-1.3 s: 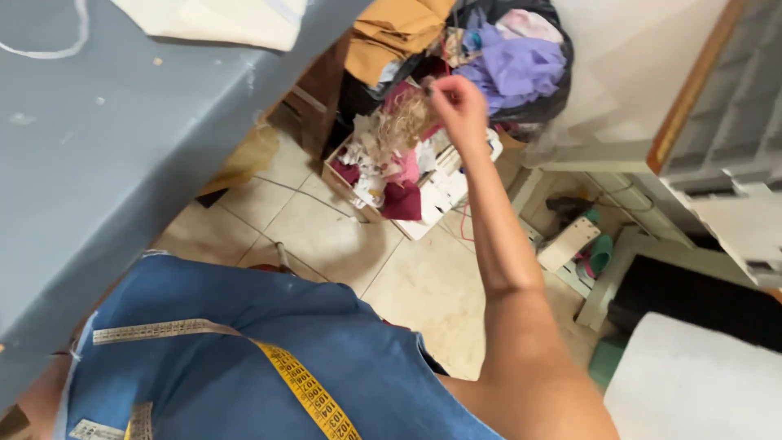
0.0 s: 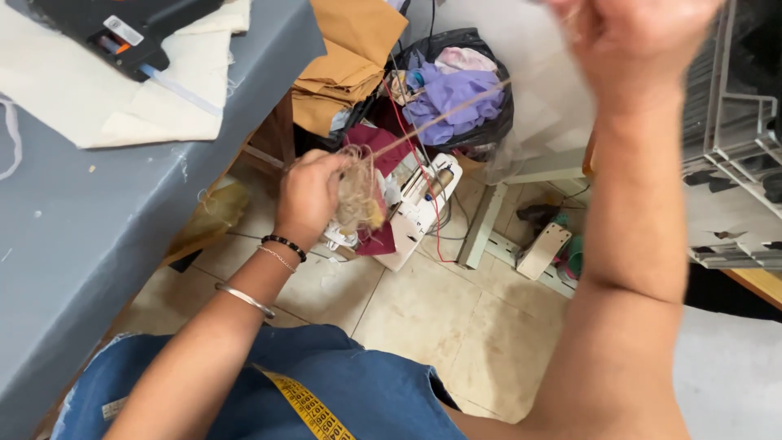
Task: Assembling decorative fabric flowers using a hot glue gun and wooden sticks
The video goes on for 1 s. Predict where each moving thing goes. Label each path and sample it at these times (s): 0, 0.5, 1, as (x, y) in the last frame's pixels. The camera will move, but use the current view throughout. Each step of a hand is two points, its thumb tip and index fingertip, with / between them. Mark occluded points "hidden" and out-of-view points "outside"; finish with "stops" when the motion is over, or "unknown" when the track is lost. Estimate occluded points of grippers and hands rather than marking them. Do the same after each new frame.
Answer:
tangled bundle of jute fibers: (357, 189) (346, 169) hidden
strand of jute twine: (446, 115) (464, 93) (520, 24)
left hand: (333, 172)/(347, 161) (349, 187)/(351, 147) (371, 167)/(403, 184)

